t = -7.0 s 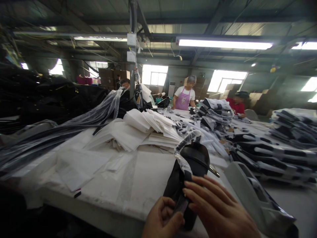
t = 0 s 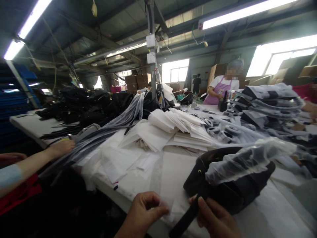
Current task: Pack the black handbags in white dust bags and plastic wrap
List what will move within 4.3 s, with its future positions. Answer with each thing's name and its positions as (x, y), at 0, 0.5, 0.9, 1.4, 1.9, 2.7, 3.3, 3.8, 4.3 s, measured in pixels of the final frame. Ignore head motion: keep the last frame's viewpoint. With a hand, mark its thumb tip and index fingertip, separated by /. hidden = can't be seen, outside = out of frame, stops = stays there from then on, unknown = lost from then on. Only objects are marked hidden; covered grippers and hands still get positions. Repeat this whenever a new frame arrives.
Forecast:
black handbag with wrapped handle: (229, 178) (228, 180) (228, 181) (228, 180) (227, 180) (229, 182) (230, 179) (236, 184) (231, 181)
small clear plastic sleeve: (168, 209) (161, 226) (162, 224) (162, 220) (163, 221) (166, 226) (180, 209) (197, 203) (191, 195)
left hand: (169, 208)/(164, 211) (163, 236)/(162, 233) (163, 235)/(163, 233) (164, 235)/(162, 232) (162, 230)/(164, 228) (167, 237)/(165, 231) (186, 202)/(184, 208) (208, 180)/(207, 184) (196, 190)/(192, 192)
right hand: (198, 196)/(190, 201) (193, 192)/(189, 190) (195, 194)/(191, 191) (195, 194)/(190, 191) (194, 192)/(189, 192) (196, 193)/(190, 191) (191, 195)/(185, 195) (208, 194)/(198, 194) (199, 188)/(200, 203)

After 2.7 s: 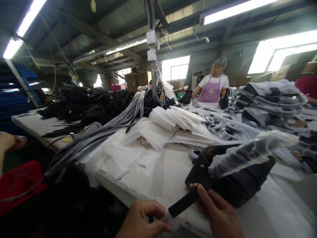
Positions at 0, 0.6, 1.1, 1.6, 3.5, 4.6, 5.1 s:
black handbag with wrapped handle: (230, 177) (231, 174) (237, 179) (232, 176) (238, 180) hidden hidden
small clear plastic sleeve: (168, 219) (182, 203) (198, 197) (193, 190) (201, 193) hidden hidden
left hand: (170, 229)/(167, 224) (188, 197)/(186, 203) (209, 176)/(209, 179) (198, 185)/(194, 187) (207, 202)/(200, 202) unknown
right hand: (198, 188)/(192, 186) (192, 190)/(187, 190) (209, 189)/(200, 189) (200, 183)/(202, 198) (211, 191)/(209, 211) outside outside

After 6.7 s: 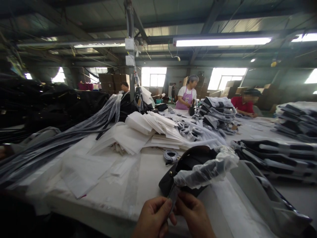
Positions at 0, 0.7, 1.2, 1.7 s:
black handbag with wrapped handle: (192, 175) (192, 174) (196, 173) (183, 174)
small clear plastic sleeve: (173, 198) (174, 200) (170, 198) (165, 195)
left hand: (173, 198)/(173, 217) (176, 201)/(176, 222) (176, 201)/(178, 220) (165, 194)/(168, 209)
right hand: (173, 197)/(170, 199) (174, 202)/(171, 210) (163, 200)/(159, 189) (181, 193)/(165, 187)

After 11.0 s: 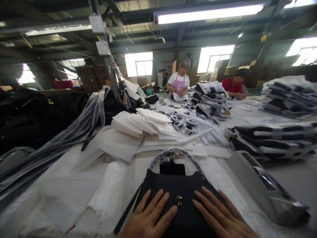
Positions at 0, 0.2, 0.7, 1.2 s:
left hand: (160, 221)/(175, 208) (165, 214)/(177, 203) (163, 220)/(172, 206) outside/(180, 209)
right hand: (208, 232)/(194, 207) (197, 225)/(187, 197) (174, 198)/(183, 210) outside/(188, 204)

